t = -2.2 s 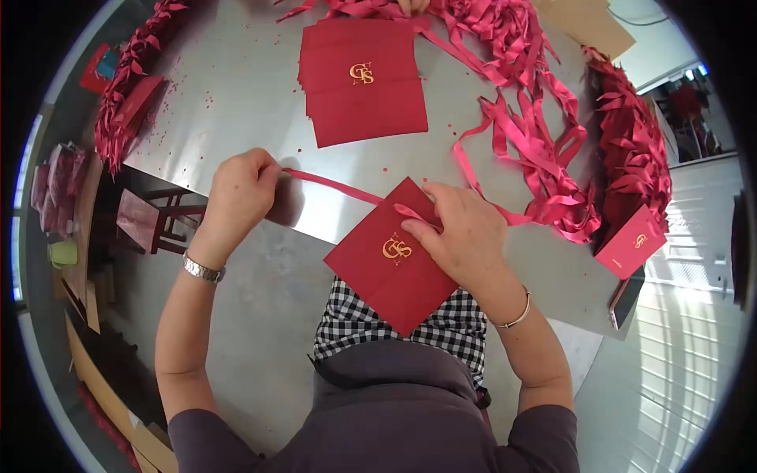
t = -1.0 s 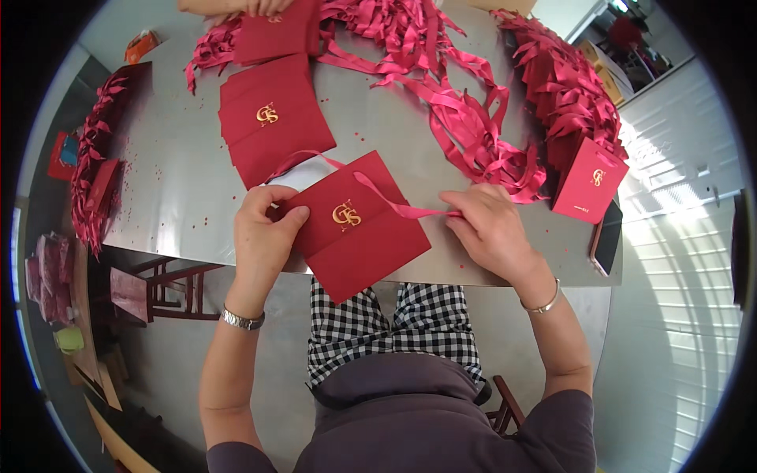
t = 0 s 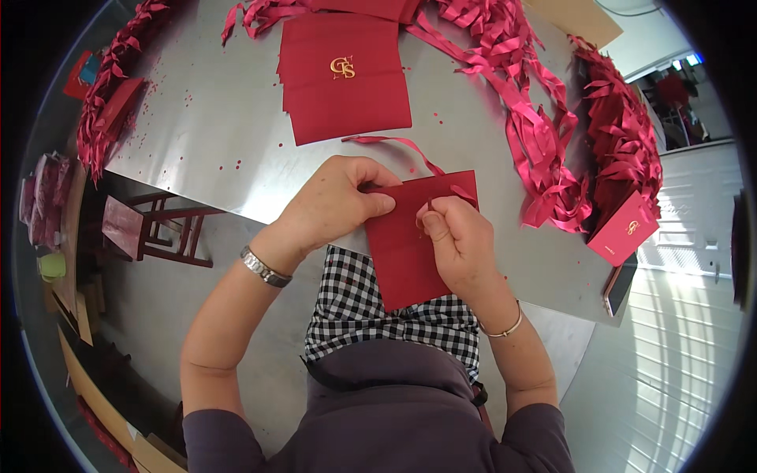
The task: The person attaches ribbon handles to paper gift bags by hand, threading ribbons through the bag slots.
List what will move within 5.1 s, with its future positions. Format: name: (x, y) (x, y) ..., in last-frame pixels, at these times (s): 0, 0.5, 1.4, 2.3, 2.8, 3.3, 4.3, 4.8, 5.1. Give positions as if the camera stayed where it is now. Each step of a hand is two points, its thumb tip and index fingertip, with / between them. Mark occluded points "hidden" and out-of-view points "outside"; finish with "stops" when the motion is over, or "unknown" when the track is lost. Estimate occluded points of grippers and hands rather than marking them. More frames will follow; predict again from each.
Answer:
red paper gift bag with gold logo: (414, 240) (407, 244) (422, 237) (420, 224) (437, 219) (437, 220) (426, 221) (442, 220) (438, 228)
pink satin ribbon: (459, 192) (454, 191) (417, 154) (428, 156) (452, 176) (452, 213) (399, 191) (343, 148) (336, 152)
left hand: (389, 200)/(394, 192) (387, 208)/(389, 203) (389, 205)/(396, 189) (382, 192)/(399, 188) (379, 203)/(382, 197) (371, 203)/(374, 200) (300, 145)/(302, 139) (442, 172)/(460, 141) (419, 197)/(445, 175)
right hand: (421, 216)/(424, 215) (407, 219)/(427, 231) (412, 203)/(421, 213) (401, 214)/(422, 216) (404, 231)/(422, 230) (467, 231)/(472, 228) (435, 241)/(422, 230) (397, 284)/(392, 272) (414, 279)/(414, 265)

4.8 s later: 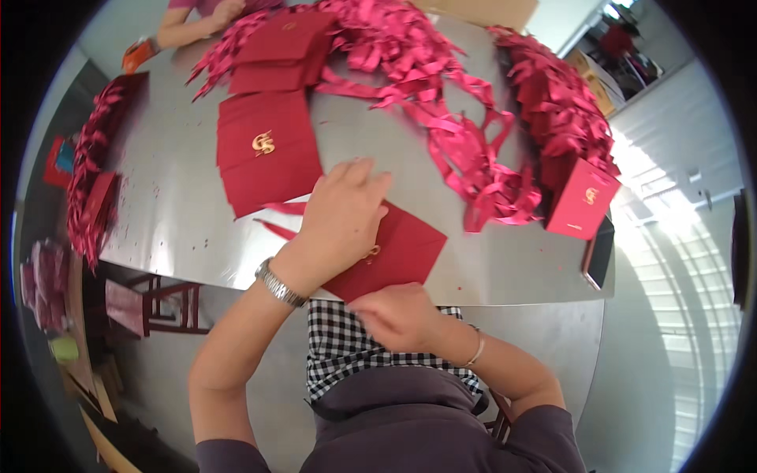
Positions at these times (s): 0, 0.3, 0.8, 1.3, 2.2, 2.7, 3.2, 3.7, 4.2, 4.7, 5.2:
red paper gift bag with gold logo: (384, 251) (386, 258) (406, 207) (375, 253) (372, 266) (373, 268) (367, 273) stops
pink satin ribbon: (284, 210) (278, 216) (404, 134) (351, 173) (355, 177) (355, 177) (357, 179) (357, 181) (354, 179) stops
pink satin ribbon: hidden hidden (495, 217) (499, 233) (486, 271) (485, 267) (480, 267) (477, 268) (478, 260) (475, 265) (469, 260)
left hand: (377, 207)/(384, 175) (366, 234)/(385, 207) (318, 226)/(334, 212) (335, 235)/(330, 210) (363, 230)/(360, 214) (359, 229)/(358, 215) (363, 231)/(363, 215) (356, 230)/(358, 213) stops
right hand: (360, 316)/(351, 306) (373, 309)/(367, 297) (496, 236)/(496, 227) (516, 202)/(517, 195) (389, 227)/(384, 221) (388, 225)/(393, 211) (387, 225)/(389, 218) (377, 222)/(383, 222) (374, 220)/(378, 220) (382, 225)/(382, 220) (373, 220)/(372, 216)

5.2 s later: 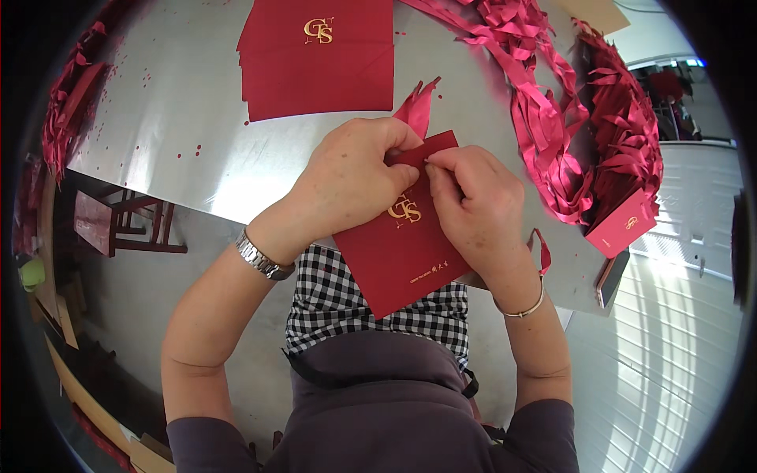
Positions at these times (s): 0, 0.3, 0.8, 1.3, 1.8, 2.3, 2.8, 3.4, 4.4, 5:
red paper gift bag with gold logo: (408, 231) (407, 233) (405, 236) (406, 231) (397, 250) (404, 244) (417, 245) (436, 225) (425, 191) (369, 150)
pink satin ribbon: (416, 110) (417, 110) (422, 117) (430, 111) (410, 130) (411, 131) (414, 127) (437, 126) (446, 95) hidden
pink satin ribbon: (541, 254) (540, 253) (544, 256) (551, 262) (391, 160) (424, 190) (440, 186) (455, 120) (474, 195) (479, 208)
left hand: (410, 171)/(410, 155) (405, 173)/(411, 153) (398, 160)/(411, 153) (408, 168)/(426, 157) (352, 135)/(355, 129) (330, 217)/(326, 198) (361, 221)/(353, 203) (404, 175)/(399, 168) (373, 156)/(366, 156) (319, 112)/(320, 106)
right hand: (435, 168)/(438, 164) (428, 164)/(434, 160) (420, 181)/(441, 162) (418, 183)/(444, 166) (407, 202)/(419, 167) (420, 199)/(423, 155) (435, 194)/(441, 157) (443, 173)/(459, 166) (496, 263)/(508, 237) (466, 253)/(476, 228)

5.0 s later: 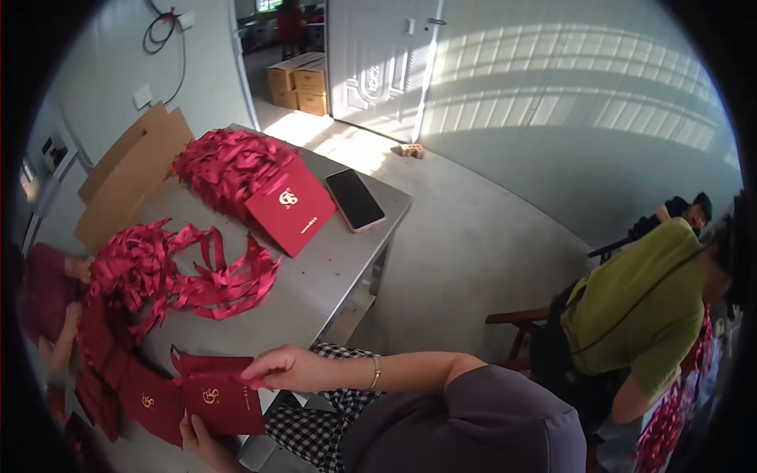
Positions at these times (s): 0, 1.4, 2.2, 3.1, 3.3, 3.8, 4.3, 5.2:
red paper gift bag with gold logo: (222, 395) hidden (223, 391) (238, 381) stops
pink satin ribbon: (231, 375) hidden (231, 364) (208, 364) (208, 357) (206, 362) stops
left hand: (191, 415)/(190, 410) (195, 343)/(176, 330) (195, 410)/(193, 402) (219, 405)/(214, 397) (218, 400)/(214, 394) (220, 404)/(213, 394) (223, 408)/(215, 401) (223, 407)/(225, 399)
right hand: (264, 385)/(243, 379) (224, 378)/(223, 374) (250, 373)/(250, 372) (233, 396)/(227, 390) (227, 388)/(224, 383) (217, 393)/(217, 389) (224, 398)/(222, 393) (231, 408)/(223, 393)

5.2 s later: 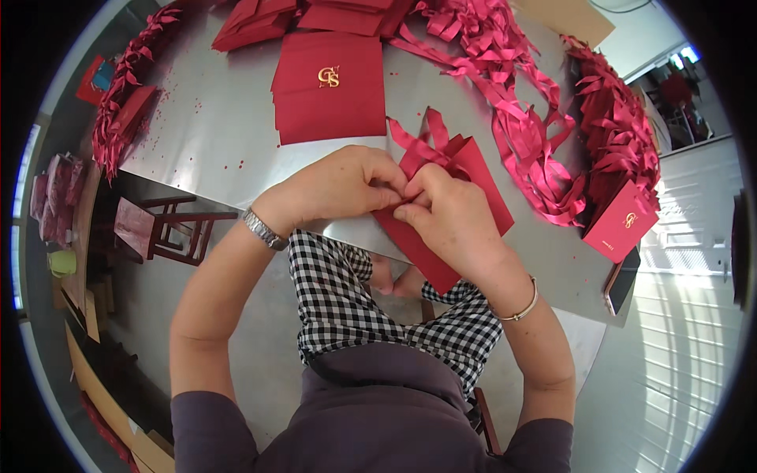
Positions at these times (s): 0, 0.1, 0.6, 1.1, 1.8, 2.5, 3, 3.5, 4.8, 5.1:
red paper gift bag with gold logo: (444, 215) (444, 215) (441, 199) (438, 201) (439, 200) (440, 199) (441, 223) (468, 216) (621, 235) (621, 235)
pink satin ribbon: (435, 130) (435, 130) (416, 117) (412, 117) (412, 117) (411, 123) (433, 132) (453, 134) hidden hidden
pink satin ribbon: (453, 169) (456, 170) (445, 211) (429, 184) (410, 175) (410, 175) (410, 175) (441, 167) (641, 218) (641, 218)
bunch of loose pink ribbons: (535, 162) (535, 162) (535, 162) (535, 162) (535, 162) (535, 162) (535, 162) (535, 162) (510, 162) (511, 151)
left hand: (396, 199)/(405, 197) (387, 197)/(403, 188) (374, 185)/(384, 181) (333, 154)/(334, 151) (288, 139)/(295, 125) (386, 134)/(381, 135) (340, 237)/(334, 235) (396, 237)/(372, 176) (488, 195)/(508, 178) (409, 150)/(436, 122)
right hand: (399, 211)/(415, 193) (397, 211)/(415, 195) (424, 253)/(484, 185) (423, 254)/(453, 197) unknown

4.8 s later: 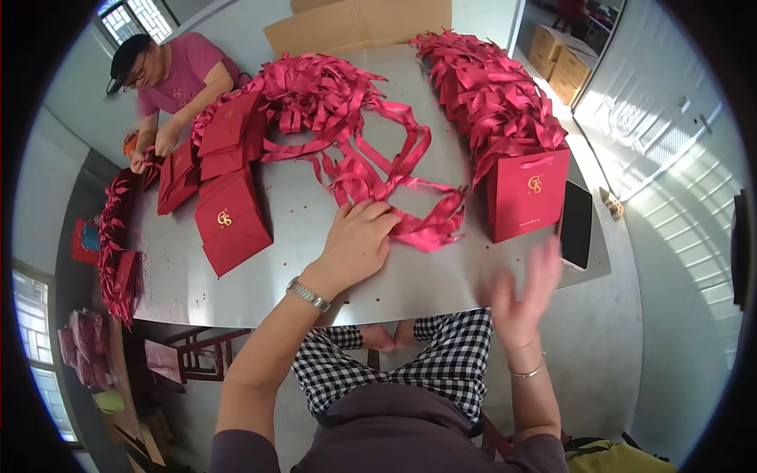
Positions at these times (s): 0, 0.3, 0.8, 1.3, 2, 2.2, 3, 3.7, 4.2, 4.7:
red paper gift bag with gold logo: (232, 229) (232, 229) (254, 249) (316, 288) (313, 299) (307, 304) (311, 311) stops
pink satin ribbon: hidden hidden hidden (352, 223) (341, 194) (348, 234) (354, 231) (353, 232) (355, 231) (358, 224)
bunch of loose pink ribbons: (390, 201) (372, 196) (376, 180) (386, 190) (404, 200) stops
left hand: (382, 241)/(395, 216) (294, 244)/(297, 215) (244, 231)/(228, 203) (300, 266)/(291, 249) (302, 267)/(299, 258) (302, 270)/(303, 260) (304, 275)/(305, 266) (302, 274)/(306, 264) stops
right hand: (506, 272)/(529, 241) (385, 262)/(385, 214) (399, 233)/(389, 212) (365, 224)/(366, 215) (354, 201)/(355, 201) (316, 273)/(318, 267) (311, 269)/(319, 269) (316, 271)/(322, 269) (316, 269)/(323, 268) (313, 269)/(314, 252)

